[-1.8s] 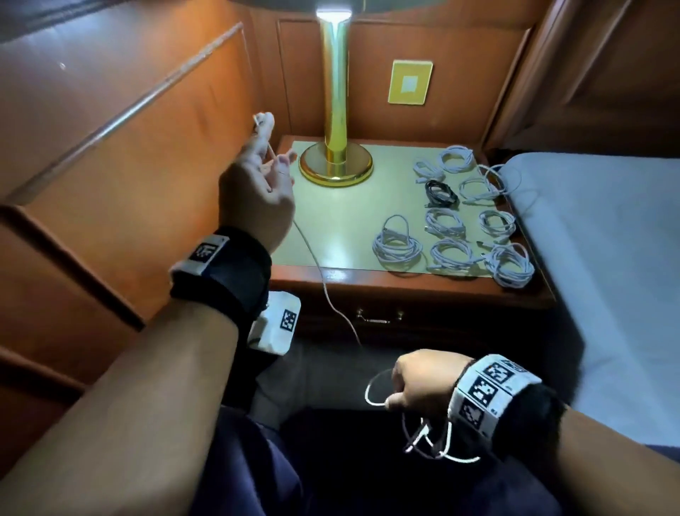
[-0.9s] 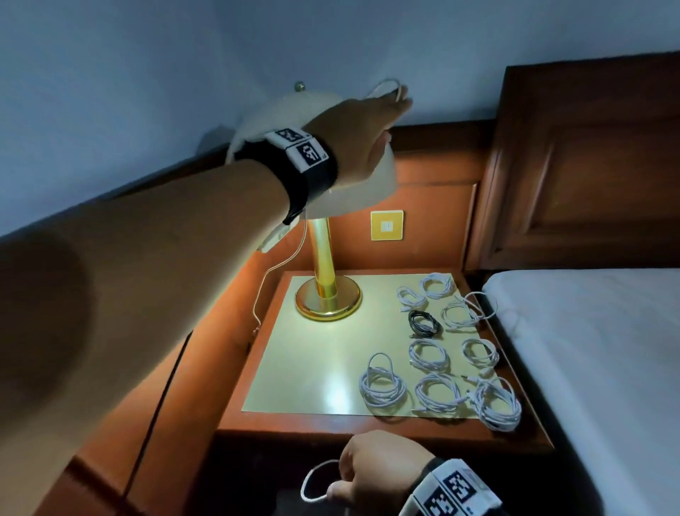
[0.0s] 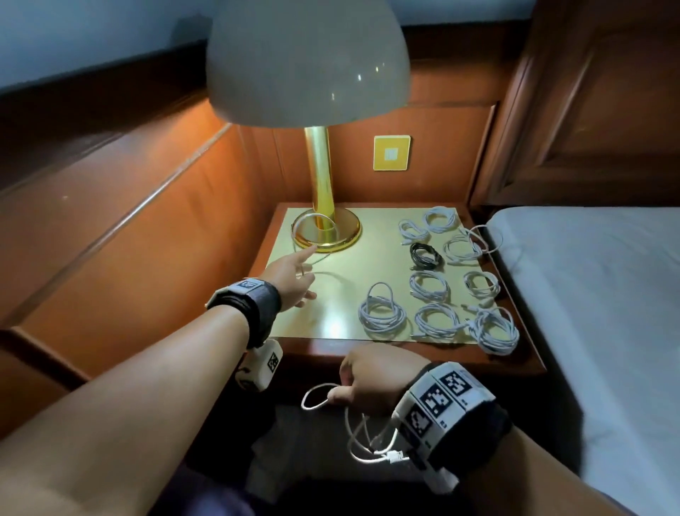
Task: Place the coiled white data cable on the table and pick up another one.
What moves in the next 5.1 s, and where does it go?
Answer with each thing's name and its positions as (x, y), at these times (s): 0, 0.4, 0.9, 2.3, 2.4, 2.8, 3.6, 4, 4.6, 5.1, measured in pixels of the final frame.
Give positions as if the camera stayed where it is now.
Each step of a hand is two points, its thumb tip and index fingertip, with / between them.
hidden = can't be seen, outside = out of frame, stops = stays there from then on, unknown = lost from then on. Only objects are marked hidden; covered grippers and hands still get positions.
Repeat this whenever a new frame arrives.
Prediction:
thin white data cable: (316, 236) (313, 279) (296, 292) stops
long white data cable: (359, 428) (349, 437) (340, 416) (385, 510) (390, 502) (359, 401) (366, 434) (389, 454) (388, 410) (421, 475)
left hand: (310, 273)/(314, 246) (301, 288)/(308, 294) (307, 349)/(315, 366) (361, 496)/(373, 459) (370, 507)/outside (260, 395)/(264, 395) (294, 420)/(295, 385) (340, 430)/(328, 462) (295, 388)/(273, 426) (389, 486)/(381, 493)
right hand: (324, 391)/(352, 395) (313, 397)/(343, 402) (329, 368)/(353, 379) outside (417, 508)/outside (468, 440)/(470, 471) (442, 459)/(467, 488) (436, 487)/(460, 498) (520, 422)/(525, 447) (431, 449)/(409, 455)

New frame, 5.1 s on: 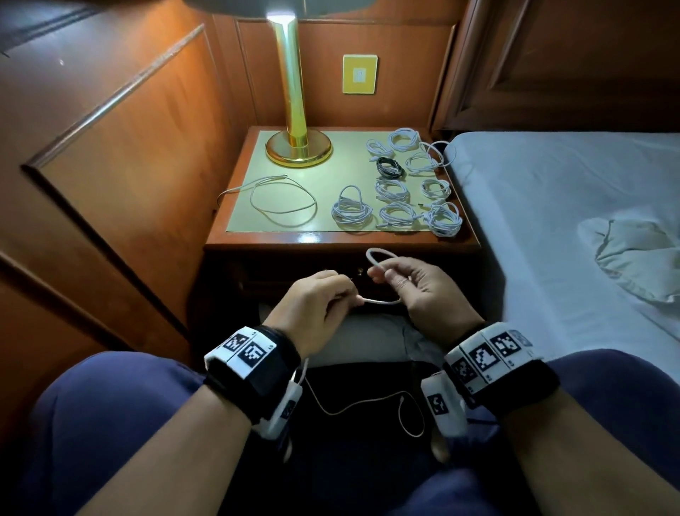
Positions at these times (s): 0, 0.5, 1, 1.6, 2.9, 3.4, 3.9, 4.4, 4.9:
long white data cable: (380, 287) (361, 303) (360, 299) (359, 292) (405, 243) (388, 260) (378, 277) (371, 291) (371, 301)
left hand: (358, 295)/(352, 301) (342, 278)/(353, 282) (349, 274)/(357, 287) (343, 271)/(350, 278) (299, 242)/(304, 247) (348, 293)/(351, 294) (371, 301)/(352, 306) (360, 287)/(360, 284) (353, 275)/(362, 282)
right hand: (388, 273)/(372, 277) (385, 314)/(350, 293) (367, 293)/(368, 298) (375, 284)/(371, 284) (436, 240)/(421, 244) (407, 252)/(394, 259) (387, 273)/(383, 291) (378, 281)/(373, 299) (383, 273)/(377, 295)

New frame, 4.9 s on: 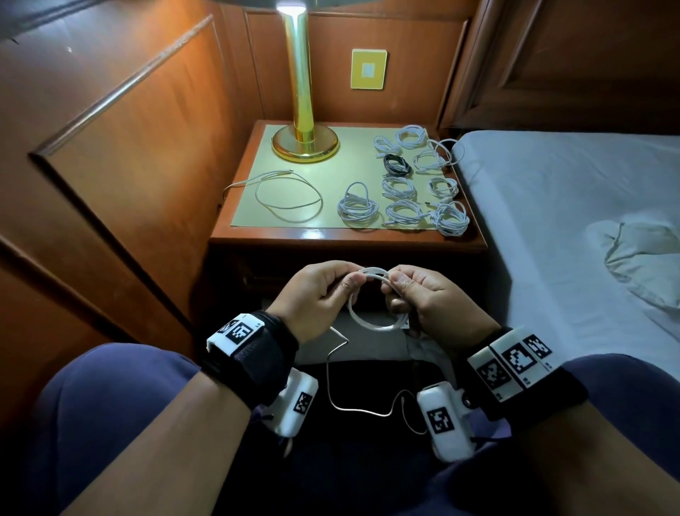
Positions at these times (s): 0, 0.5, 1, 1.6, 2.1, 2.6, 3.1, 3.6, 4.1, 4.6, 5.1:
long white data cable: (377, 299) (369, 294) (379, 289) (372, 290) (371, 282) (437, 244) (505, 224) (542, 216) (414, 258) (436, 253) (381, 309)
left hand: (360, 273)/(368, 280) (358, 282)/(369, 272) (336, 259)/(339, 256) (369, 285)/(359, 262) (350, 299)/(345, 291) (315, 266)/(331, 282) (300, 237)/(251, 264) (212, 258)/(219, 254) (356, 301)/(377, 281) (358, 287)/(352, 289) (365, 274)/(350, 279)
right hand: (390, 271)/(383, 294) (385, 264)/(387, 295) (395, 256)/(400, 287) (385, 261)/(385, 290) (389, 254)/(387, 283) (502, 204)/(480, 231) (577, 198)/(550, 223) (607, 194)/(576, 211) (446, 234)/(434, 248) (452, 235)/(435, 246) (383, 270)/(384, 304)

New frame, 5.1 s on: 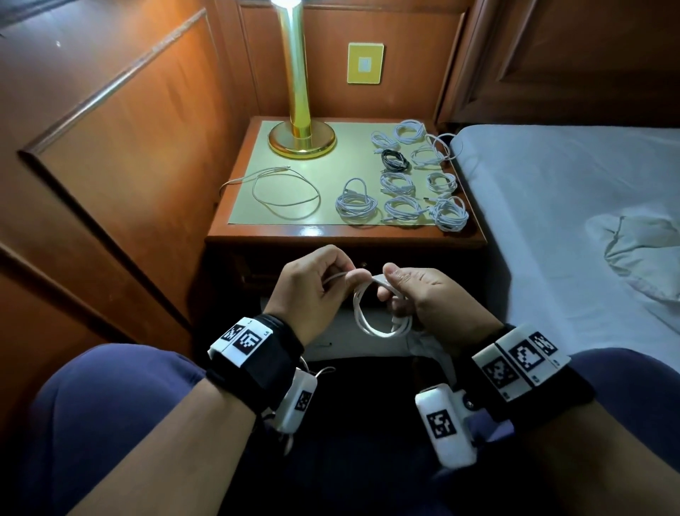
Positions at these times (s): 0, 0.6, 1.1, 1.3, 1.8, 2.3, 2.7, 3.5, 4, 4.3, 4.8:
long white data cable: (381, 305) (432, 238) (380, 300) (380, 305) (424, 265) (398, 262) (379, 283) (373, 304) (379, 291) (376, 288) (389, 270)
left hand: (365, 271)/(349, 276) (330, 262)/(321, 273) (368, 276)/(360, 285) (361, 271)/(352, 277) (293, 249)/(291, 255) (390, 320)/(387, 326) (375, 290)/(369, 296) (347, 254)/(366, 283) (368, 287)/(379, 271) (369, 285)/(379, 268) (363, 275)/(354, 278)
right hand: (383, 266)/(384, 301) (460, 229)/(454, 245) (382, 275)/(389, 303) (377, 278)/(389, 306) (450, 227)/(453, 257) (412, 246)/(409, 273) (386, 267)/(392, 296) (378, 267)/(378, 306) (388, 262)/(376, 289) (382, 263)/(378, 288) (398, 250)/(389, 277)

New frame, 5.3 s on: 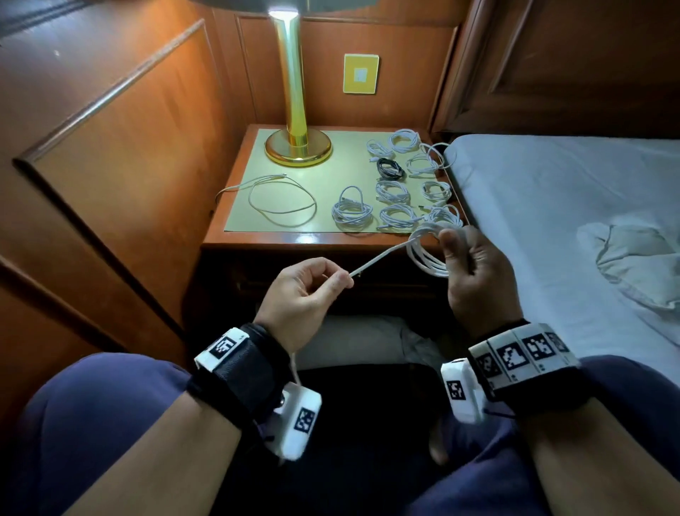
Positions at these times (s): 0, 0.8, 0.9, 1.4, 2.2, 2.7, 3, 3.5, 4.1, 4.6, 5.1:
long white data cable: (428, 250) (384, 296) (376, 304) (371, 311) (366, 295) (371, 289) (362, 294) (380, 276) (364, 284) (354, 271) (344, 198)
left hand: (342, 273)/(342, 289) (367, 296)/(375, 294) (355, 284)/(363, 285) (347, 279)/(350, 284) (363, 294)/(363, 274) (357, 290)/(356, 288) (350, 302)/(349, 299) (361, 304)/(362, 299) (358, 278)/(359, 274) (350, 269)/(357, 257) (323, 200)/(322, 197)
right hand: (448, 230)/(437, 244) (384, 280)/(392, 309) (382, 284)/(390, 315) (387, 274)/(399, 306) (381, 269)/(380, 300) (382, 266)/(382, 282) (369, 276)/(379, 292) (398, 255)/(391, 281) (387, 259)/(377, 293) (367, 251)/(377, 267) (360, 182)/(367, 197)

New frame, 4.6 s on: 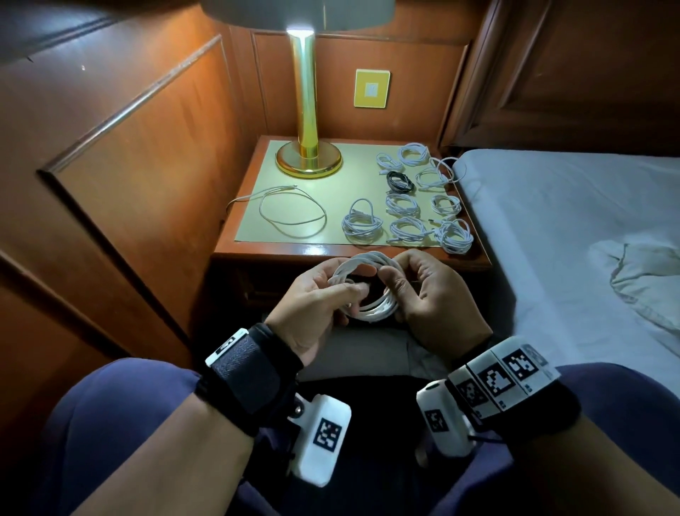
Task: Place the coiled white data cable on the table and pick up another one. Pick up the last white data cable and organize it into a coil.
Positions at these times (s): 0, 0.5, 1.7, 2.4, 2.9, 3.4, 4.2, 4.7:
long white data cable: (368, 286) (359, 213) (379, 208) (372, 203) (369, 207) (363, 207) (349, 188) (351, 174)
left hand: (364, 285)/(371, 273) (338, 214)/(337, 211) (364, 227)/(368, 228) (358, 206)/(362, 197) (357, 213)/(360, 207) (346, 204)/(347, 206) (333, 186)/(335, 194) (339, 174)/(341, 181)
right hand: (381, 267)/(391, 282) (376, 198)/(382, 212) (381, 192)/(386, 213) (387, 190)/(382, 205) (383, 195)/(376, 209) (380, 192)/(371, 206) (381, 185)/(379, 196) (390, 167)/(386, 173)

